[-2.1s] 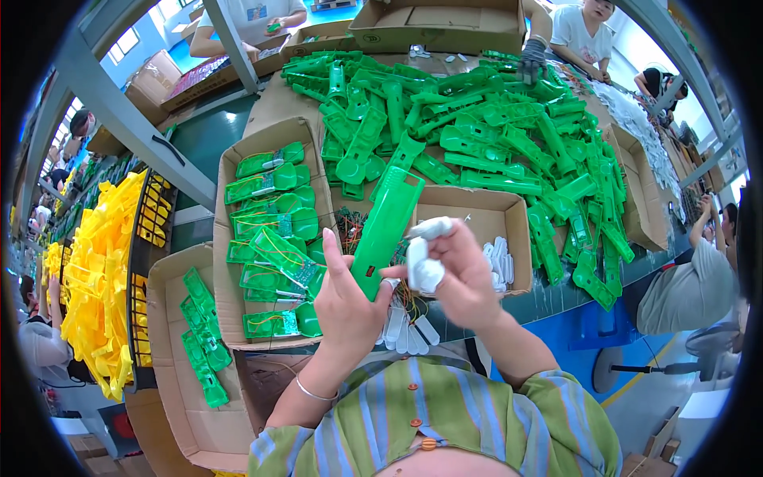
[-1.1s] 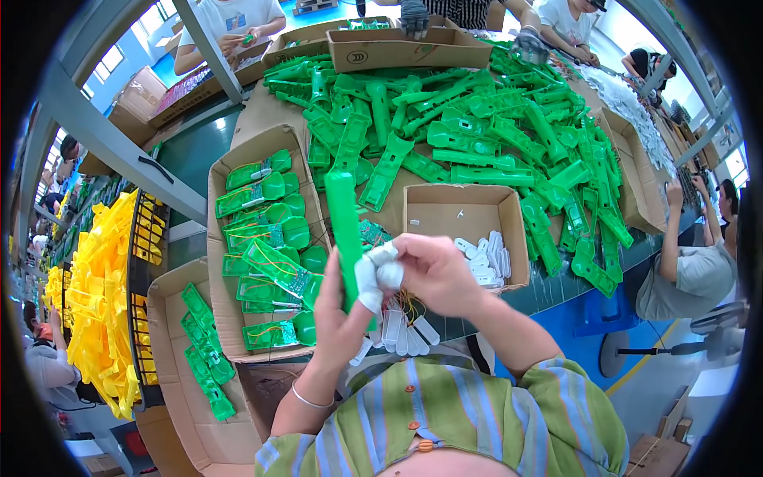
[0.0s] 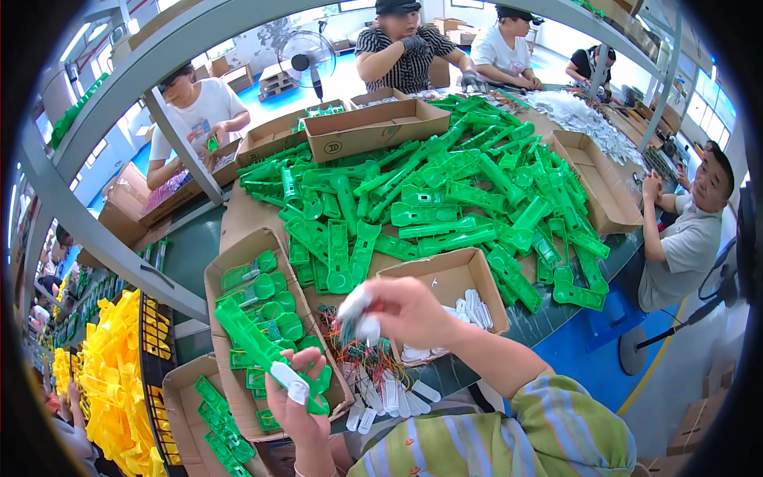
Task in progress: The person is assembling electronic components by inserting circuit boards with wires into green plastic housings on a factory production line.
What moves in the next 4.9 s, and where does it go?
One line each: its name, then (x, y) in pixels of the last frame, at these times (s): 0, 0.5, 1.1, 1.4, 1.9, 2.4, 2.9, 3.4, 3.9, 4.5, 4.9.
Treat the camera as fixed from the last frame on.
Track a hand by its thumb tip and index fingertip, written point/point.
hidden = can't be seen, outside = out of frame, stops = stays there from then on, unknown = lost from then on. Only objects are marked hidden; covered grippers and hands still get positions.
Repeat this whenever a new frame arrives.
green plastic housing: (265, 352) (284, 346) (282, 349) (283, 368) (307, 327) (314, 330) (327, 329) (322, 330) (321, 346) (297, 344) (324, 329)
white oval plastic piece: (288, 379) (305, 375) (315, 381) (343, 398) (307, 362) (313, 364) (322, 363) (327, 371) (328, 389) (303, 384) (330, 373)
small circuit board with wires: (354, 327) (347, 340) (357, 351) (350, 347) (323, 364) (326, 370) (333, 371) (339, 371) (346, 383) (320, 379) (345, 363)
left hand: (298, 378)/(294, 353) (315, 375)/(308, 344) (322, 381)/(314, 342) (347, 386)/(305, 354) (308, 371)/(320, 340) (313, 376)/(322, 344) (318, 373)/(329, 342) (352, 374)/(343, 346) (355, 388)/(344, 365) (338, 380)/(335, 357) (344, 371)/(320, 341)
right hand: (356, 324)/(348, 311) (355, 337)/(347, 324) (364, 347)/(356, 334) (356, 344)/(352, 330) (343, 362)/(338, 349) (352, 370)/(345, 363) (361, 380)/(353, 368) (375, 381)/(366, 370) (370, 380)/(363, 361) (379, 390)/(350, 347) (419, 307)/(404, 300)

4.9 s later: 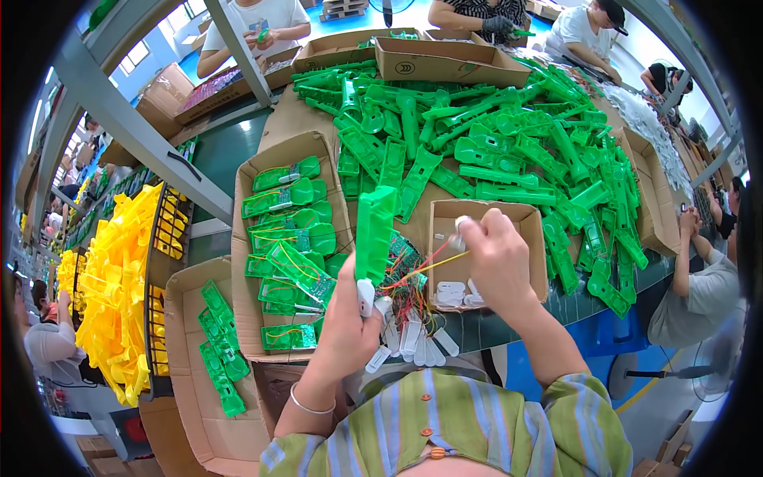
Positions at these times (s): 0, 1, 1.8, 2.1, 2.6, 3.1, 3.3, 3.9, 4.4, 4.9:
green plastic housing: (373, 244) (386, 258) (421, 298) (373, 272) (286, 227) stops
green plastic housing: hidden hidden (519, 141) (519, 141) (497, 146) (424, 260) (427, 259) (410, 261) (391, 262) (391, 268)
white oval plastic piece: (365, 297) (377, 307) (386, 331) (352, 308) (290, 232) stops
small circuit board with wires: (381, 290) (394, 304) (399, 342) (367, 319) (288, 222) stops
left hand: (378, 299)/(362, 259) (400, 312)/(387, 268) (409, 353)/(412, 291) (377, 325)/(372, 280) (349, 293)/(341, 256) (358, 297)/(390, 286) (375, 300)/(382, 272) (404, 303)/(393, 268) (421, 312)/(376, 261) (415, 320)/(375, 264)
right hand: (473, 248)/(460, 237) (433, 298)/(429, 267) (445, 285)/(430, 241) (446, 238)/(432, 207) (512, 152)/(509, 141) (463, 267)/(459, 252) (473, 260)/(473, 256) (428, 314)/(433, 302) (422, 299)/(426, 290) (418, 306)/(421, 296)

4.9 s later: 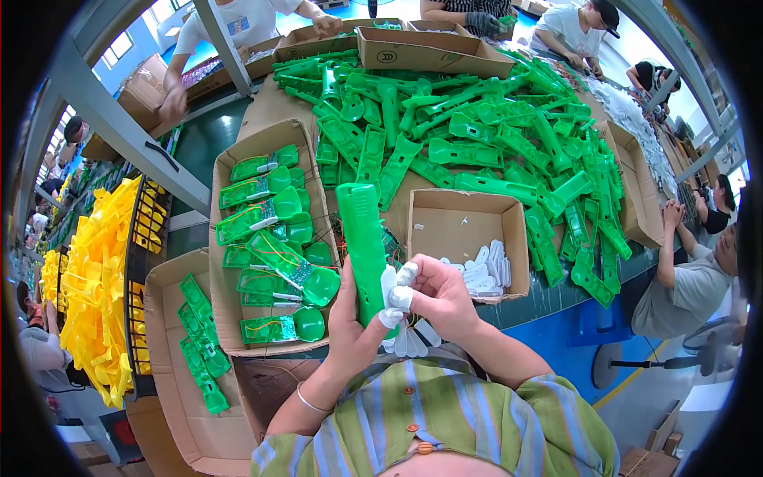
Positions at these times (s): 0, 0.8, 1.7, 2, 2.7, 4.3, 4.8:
green plastic housing: (366, 253) (276, 255) (321, 241) (334, 233) (348, 237) (322, 221) (336, 234)
white oval plastic piece: (389, 286) (293, 278) (321, 267) (337, 275) (351, 282) (320, 260) (327, 280)
small circuit board with wires: hidden (361, 261) (354, 279) (343, 285) (355, 293) (333, 263) (346, 285)
left hand: (394, 309)/(352, 252) (293, 285)/(301, 252) (314, 276)/(330, 240) (321, 294)/(336, 258) (341, 293)/(350, 261) (316, 267)/(298, 218) (371, 289)/(357, 258)
right hand: (397, 294)/(399, 284) (371, 269)/(369, 258) (370, 278)/(372, 259) (365, 281)/(367, 268) (384, 311)/(377, 292) (414, 308)/(419, 283) (427, 244)/(430, 228)

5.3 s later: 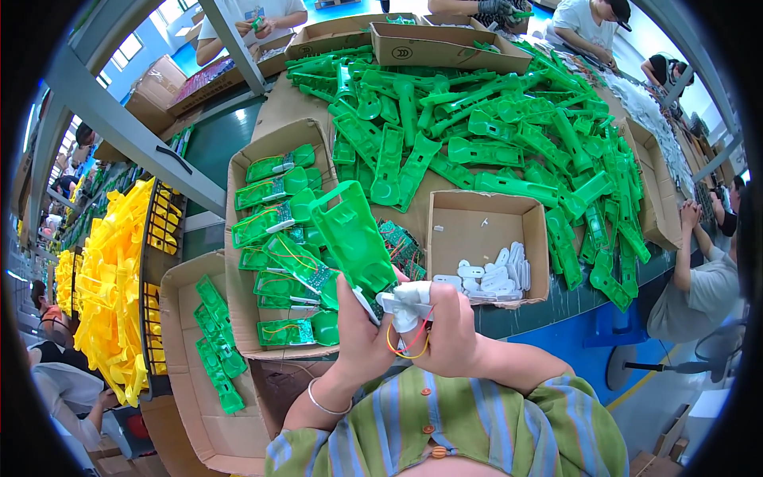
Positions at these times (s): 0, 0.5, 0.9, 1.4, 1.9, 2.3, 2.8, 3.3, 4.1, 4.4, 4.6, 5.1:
green plastic housing: (358, 244) (380, 250) (407, 282) (391, 289) (384, 271) (278, 181) stops
green plastic housing: (485, 151) (485, 151) (485, 151) (485, 151) (485, 151) (480, 156) (384, 229) (387, 232) (390, 251) (389, 260) (389, 264) (396, 267)
white oval plastic piece: (365, 305) (375, 302) (388, 319) (373, 328) (364, 312) (298, 171) stops
small circuit board with wires: (381, 303) (395, 299) (403, 328) (389, 335) (381, 321) hidden hidden hidden hidden hidden hidden hidden
white oval plastic piece: hidden hidden hidden hidden hidden hidden hidden (467, 268) (408, 280) (411, 279) (411, 281) hidden
left hand: (411, 306)/(382, 266) (406, 307)/(380, 252) (419, 340)/(408, 270) (397, 347)/(400, 292) (387, 326)/(380, 275) (289, 205)/(285, 189) (359, 251)/(391, 237) (406, 283)/(371, 233) (414, 310)/(355, 245) (419, 323)/(352, 259) (417, 328)/(354, 263) (403, 324)/(367, 264)
right hand: (391, 323)/(404, 293) (429, 284)/(419, 250) (432, 237)/(428, 199) (417, 276)/(405, 230) (403, 243)/(386, 202) (484, 163)/(476, 144) (432, 269)/(403, 256) (477, 266)/(470, 253) (407, 274)/(411, 261) (410, 270)/(409, 260) (410, 274)/(407, 263) (407, 286)/(396, 262)

